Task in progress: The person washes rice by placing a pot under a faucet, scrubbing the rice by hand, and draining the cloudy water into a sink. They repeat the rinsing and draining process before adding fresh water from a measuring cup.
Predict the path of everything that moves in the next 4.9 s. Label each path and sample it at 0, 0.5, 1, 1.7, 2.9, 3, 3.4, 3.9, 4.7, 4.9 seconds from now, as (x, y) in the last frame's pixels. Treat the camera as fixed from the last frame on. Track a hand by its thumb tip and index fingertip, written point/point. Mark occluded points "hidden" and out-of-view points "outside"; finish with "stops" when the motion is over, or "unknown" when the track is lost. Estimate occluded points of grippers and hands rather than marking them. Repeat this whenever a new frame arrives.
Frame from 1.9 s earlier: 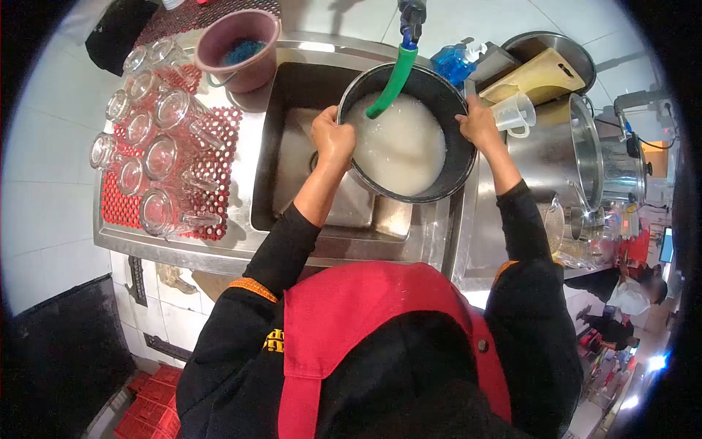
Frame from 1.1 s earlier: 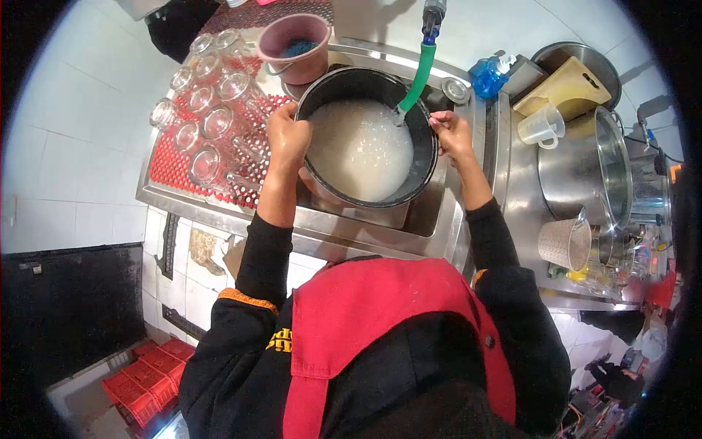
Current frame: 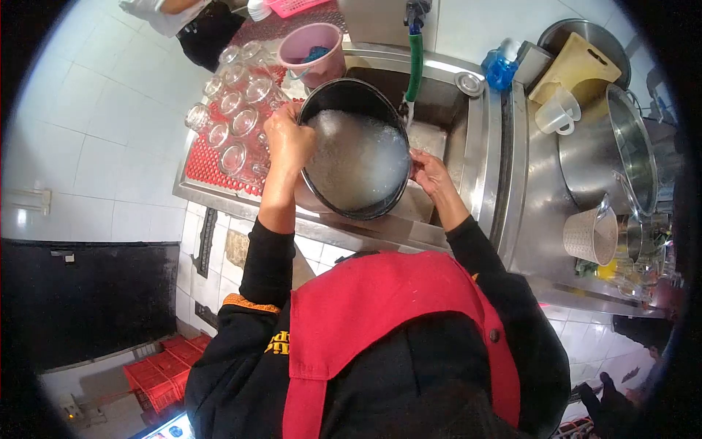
orange pot with black interior, containing rice: (352, 149) (352, 145) (352, 142) (351, 139) (384, 129) (390, 129) (405, 126) (426, 117) (442, 130) (439, 131)
left hand: (302, 125)/(308, 115) (310, 119)/(316, 103) (314, 117)/(322, 95) (320, 111)/(336, 79) (331, 116)/(331, 108) (335, 119)/(335, 111) (354, 131)/(352, 126) (366, 112)/(370, 103) (396, 113)/(394, 103) (405, 113)/(401, 104)
right hand: (412, 149)/(409, 151) (408, 156)/(399, 147) (405, 155)/(399, 146) (401, 157)/(396, 146) (442, 123)/(443, 120) (446, 121)/(450, 115) (467, 107)/(466, 96) (485, 113)/(491, 102) (488, 119)/(488, 99) (431, 139)/(414, 126)

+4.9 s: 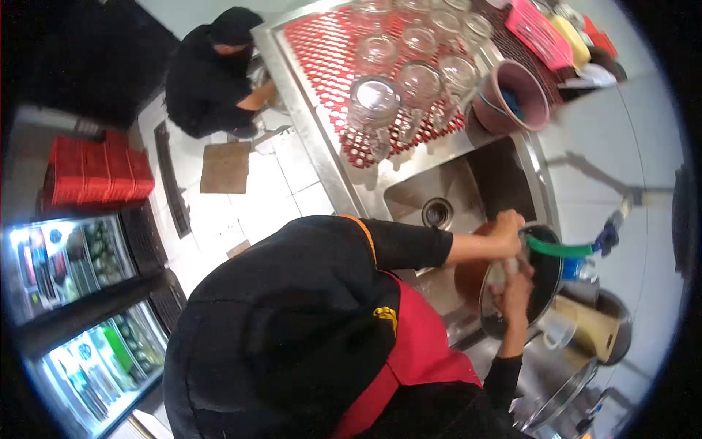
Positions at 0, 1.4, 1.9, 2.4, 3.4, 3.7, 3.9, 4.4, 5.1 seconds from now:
right hand: (505, 281)/(510, 262) (502, 274)/(505, 257) (471, 274)/(475, 263) (500, 242)/(508, 233) (482, 305)/(476, 308) (506, 288)/(508, 271) (486, 292)/(484, 274) (509, 242)/(509, 239) (540, 288)/(545, 284)

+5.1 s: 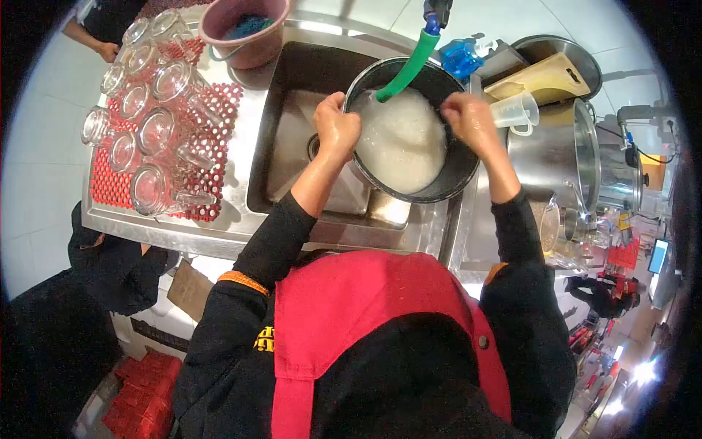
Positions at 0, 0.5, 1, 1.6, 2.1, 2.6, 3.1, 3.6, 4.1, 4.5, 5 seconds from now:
orange pot with black interior, containing rice: (411, 131) (399, 134) (338, 149) (308, 171) (308, 167) (311, 165) (311, 159) stops
left hand: (349, 117)/(352, 108) (333, 122)/(337, 115) (263, 141)/(267, 133) (242, 165)/(242, 156) (263, 158)/(264, 142) (272, 152)/(275, 131) (293, 150)/(308, 111) (310, 153)/(332, 105) (310, 153)/(312, 142) (306, 154)/(334, 101) (316, 144)/(322, 127)
right hand: (446, 113)/(449, 104) (457, 126)/(465, 114) (402, 127)/(407, 117) (375, 147)/(369, 146) (368, 159)/(365, 153) (367, 167)/(353, 152) (365, 161)/(358, 148) stops

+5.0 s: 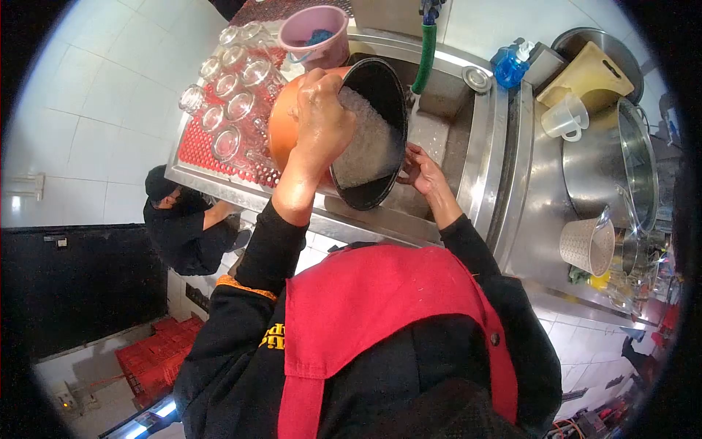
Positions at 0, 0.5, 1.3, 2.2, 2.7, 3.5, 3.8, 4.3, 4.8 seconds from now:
orange pot with black interior, containing rice: (351, 134) (385, 123) (454, 122) (437, 122) (432, 129) (433, 133) (433, 131) (429, 128) (431, 125)
left hand: (337, 105)/(342, 93) (330, 97)/(333, 92) (397, 103)/(398, 98) (404, 106)/(397, 93) (402, 102)/(399, 97) (403, 106)/(398, 97) (402, 105)/(398, 95) (395, 104)/(392, 100) (399, 102)/(391, 93)
right hand: (409, 152)/(406, 145) (447, 133)/(447, 126) (525, 121)/(522, 123) (432, 150)/(421, 132) (466, 157)/(461, 128) (485, 131)/(483, 122) (434, 119)/(437, 118) (422, 87)/(421, 93) (428, 152)/(424, 155)

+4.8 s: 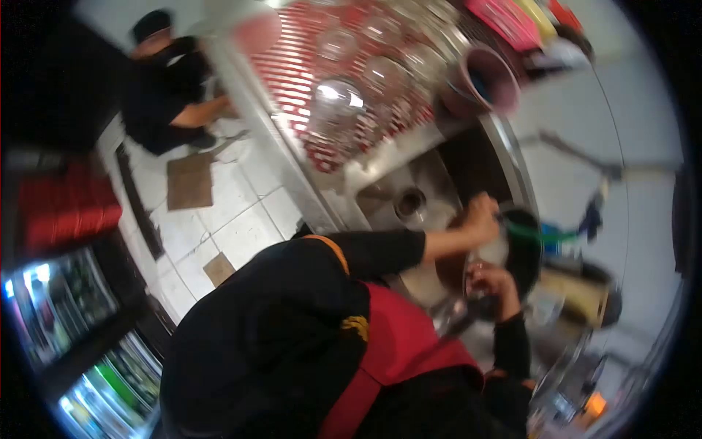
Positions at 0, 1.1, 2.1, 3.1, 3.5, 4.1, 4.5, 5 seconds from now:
orange pot with black interior, containing rice: (494, 260) (505, 266) (493, 264) (492, 267) (502, 265) (500, 266) (487, 242) (464, 231)
left hand: (490, 220)/(492, 207) (490, 224)/(493, 218) (486, 222)/(491, 216) (489, 223)/(491, 219) (485, 222)/(490, 213) (484, 225)/(487, 221) (469, 196)/(472, 192) (445, 185)/(448, 177)
right hand: (472, 271)/(466, 269) (483, 300)/(479, 298) (470, 283)/(467, 287) (506, 219)/(500, 217) (491, 293)/(488, 299) (522, 292)/(529, 291) (512, 269)/(518, 268) (502, 251)/(499, 244)

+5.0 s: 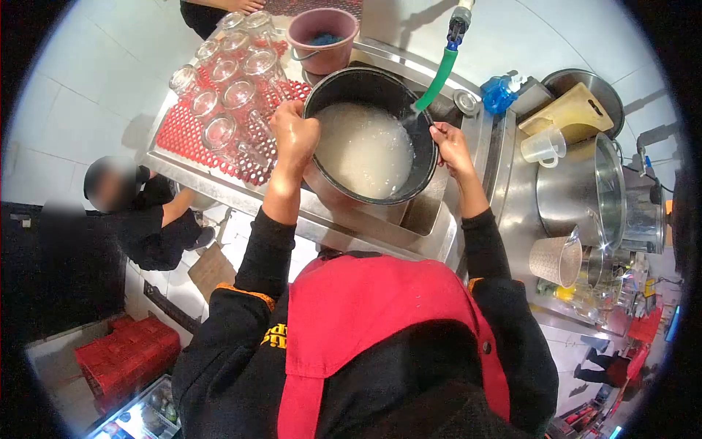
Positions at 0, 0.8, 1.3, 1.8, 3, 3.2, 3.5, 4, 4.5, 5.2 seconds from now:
orange pot with black interior, containing rice: (370, 138) (384, 138) (383, 141) (351, 152) (359, 147) stops
left hand: (307, 119)/(308, 113) (322, 132)/(318, 132) (320, 130)/(315, 128) (294, 132)/(287, 130) (325, 127)/(318, 118) (328, 130)/(324, 117) (336, 130)/(345, 106) (347, 134)/(341, 121) (340, 129)/(335, 115) (346, 131)/(342, 114)
right hand: (431, 128)/(429, 127) (443, 121)/(446, 120) (445, 130)/(446, 127) (416, 148)/(409, 147) (411, 155)/(399, 147) (410, 155)/(399, 146) (407, 155)/(396, 146) (405, 158)/(393, 150) (400, 158)/(392, 150) (399, 161)/(392, 149)

